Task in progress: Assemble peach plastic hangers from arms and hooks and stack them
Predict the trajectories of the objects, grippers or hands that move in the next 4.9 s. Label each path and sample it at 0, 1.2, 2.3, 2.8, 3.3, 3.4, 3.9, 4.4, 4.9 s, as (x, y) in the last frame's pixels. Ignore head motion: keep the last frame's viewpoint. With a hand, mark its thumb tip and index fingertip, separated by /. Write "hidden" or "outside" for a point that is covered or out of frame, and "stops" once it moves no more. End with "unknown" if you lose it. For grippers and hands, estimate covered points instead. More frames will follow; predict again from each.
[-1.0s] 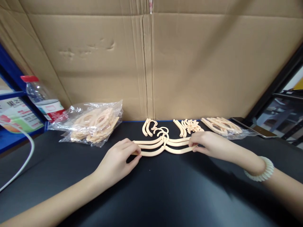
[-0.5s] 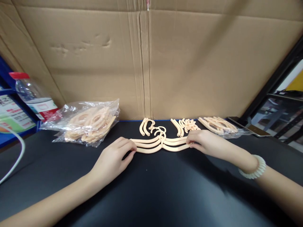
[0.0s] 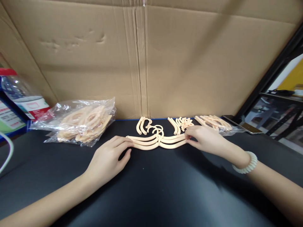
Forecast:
peach hanger arm: (138, 127) (138, 127) (138, 127) (138, 127) (138, 127) (138, 127) (138, 127) (134, 124) (131, 128)
peach hanger hook: (150, 121) (150, 121) (150, 121) (150, 121) (150, 121) (150, 121) (149, 121) (149, 121) (153, 114)
left hand: (130, 149)/(136, 146) (137, 165)/(147, 167) outside unknown
right hand: (188, 138)/(189, 142) (168, 166)/(169, 170) (167, 164)/(167, 168) (167, 164)/(167, 168) (167, 163)/(166, 167) (168, 155)/(166, 158) (147, 118)/(151, 119) (145, 121)/(147, 120) (154, 115)/(161, 123)

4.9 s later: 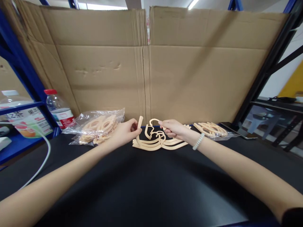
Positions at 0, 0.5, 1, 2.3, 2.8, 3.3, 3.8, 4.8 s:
peach hanger arm: (139, 131) (144, 150) (143, 150) (145, 153) (144, 154) (143, 151) (141, 148) (139, 145)
peach hanger hook: (156, 120) (172, 135) (164, 141) (164, 143) (165, 142) (162, 142) (159, 145) (154, 143)
left hand: (141, 129)/(139, 130) (143, 153)/(142, 149) (144, 151)/(142, 149) (145, 155)/(141, 157) (146, 154)/(144, 153) (145, 146)/(140, 148) (160, 161)/(157, 159) (156, 154)/(153, 154)
right hand: (157, 121)/(162, 128) (163, 144)/(164, 145) (160, 150)/(160, 151) (159, 150)/(162, 152) (159, 151)/(162, 151) (157, 152)/(160, 155) (158, 145)/(159, 145) (173, 131)/(169, 134)

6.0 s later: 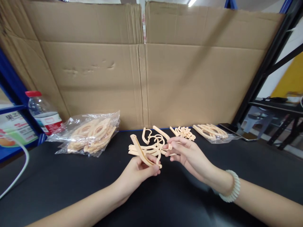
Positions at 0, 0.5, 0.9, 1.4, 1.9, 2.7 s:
peach hanger hook: (159, 154) (154, 159) (153, 160) (155, 160) (157, 155) (161, 144)
peach hanger arm: (165, 136) (171, 146) (168, 149) (165, 152) (164, 147) (177, 154)
left hand: (162, 168)/(158, 166) (162, 171)/(159, 170) (163, 170)/(159, 170) (161, 170)/(157, 170) (160, 167)/(156, 166) (139, 152)/(137, 147)
right hand: (173, 142)/(169, 143) (163, 161)/(161, 159) (161, 163)/(161, 161) (159, 166)/(161, 166) (160, 166)/(160, 163) (184, 153)/(186, 152)

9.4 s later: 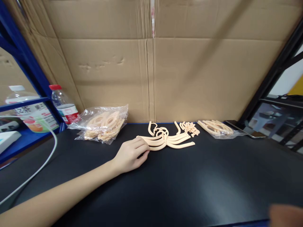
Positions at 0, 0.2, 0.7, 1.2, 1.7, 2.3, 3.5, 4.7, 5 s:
peach hanger arm: (149, 129) (149, 129) (149, 127) (143, 124) (151, 136) (153, 147) (150, 147) (150, 152) (150, 152)
peach hanger hook: (156, 125) (156, 125) (155, 124) (160, 122) (176, 128) (169, 145) (173, 142) (170, 143) (170, 143)
left hand: (148, 150)/(149, 153) (147, 144)/(149, 144) (151, 127)/(149, 124) (146, 124)/(144, 122) (153, 132)/(153, 134) (162, 155)/(157, 147) (159, 152)/(154, 149) (161, 158)/(155, 155) (162, 158)/(156, 155)

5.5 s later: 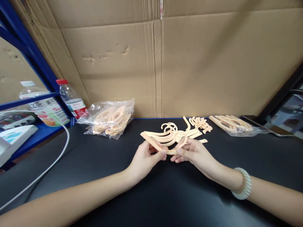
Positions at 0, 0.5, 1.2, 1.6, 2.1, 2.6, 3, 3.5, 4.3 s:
peach hanger arm: (157, 147) (156, 142) (154, 140) (153, 139) (156, 138) (154, 144) (154, 144) (155, 145) (153, 140)
peach hanger hook: (184, 139) (177, 140) (173, 138) (173, 136) (178, 140) (178, 141) (178, 144) (179, 148) (176, 137)
peach hanger arm: (188, 123) (188, 123) (186, 122) (189, 120) (191, 129) (191, 137) (188, 136) (188, 138) (196, 141)
left hand: (169, 151)/(162, 148) (172, 154)/(166, 147) (172, 151)/(167, 149) (172, 150)/(168, 149) (176, 152)/(173, 150) (177, 156)/(173, 152) (177, 158)/(174, 156) (177, 161)/(174, 158) (174, 150)/(171, 148)
right hand: (174, 149)/(177, 150) (172, 149)/(172, 145) (185, 126)/(185, 126) (193, 118)/(192, 116) (187, 145)/(194, 140) (181, 149)/(178, 146) (181, 150)/(177, 149) (180, 155)/(177, 154) (182, 151)/(183, 149)

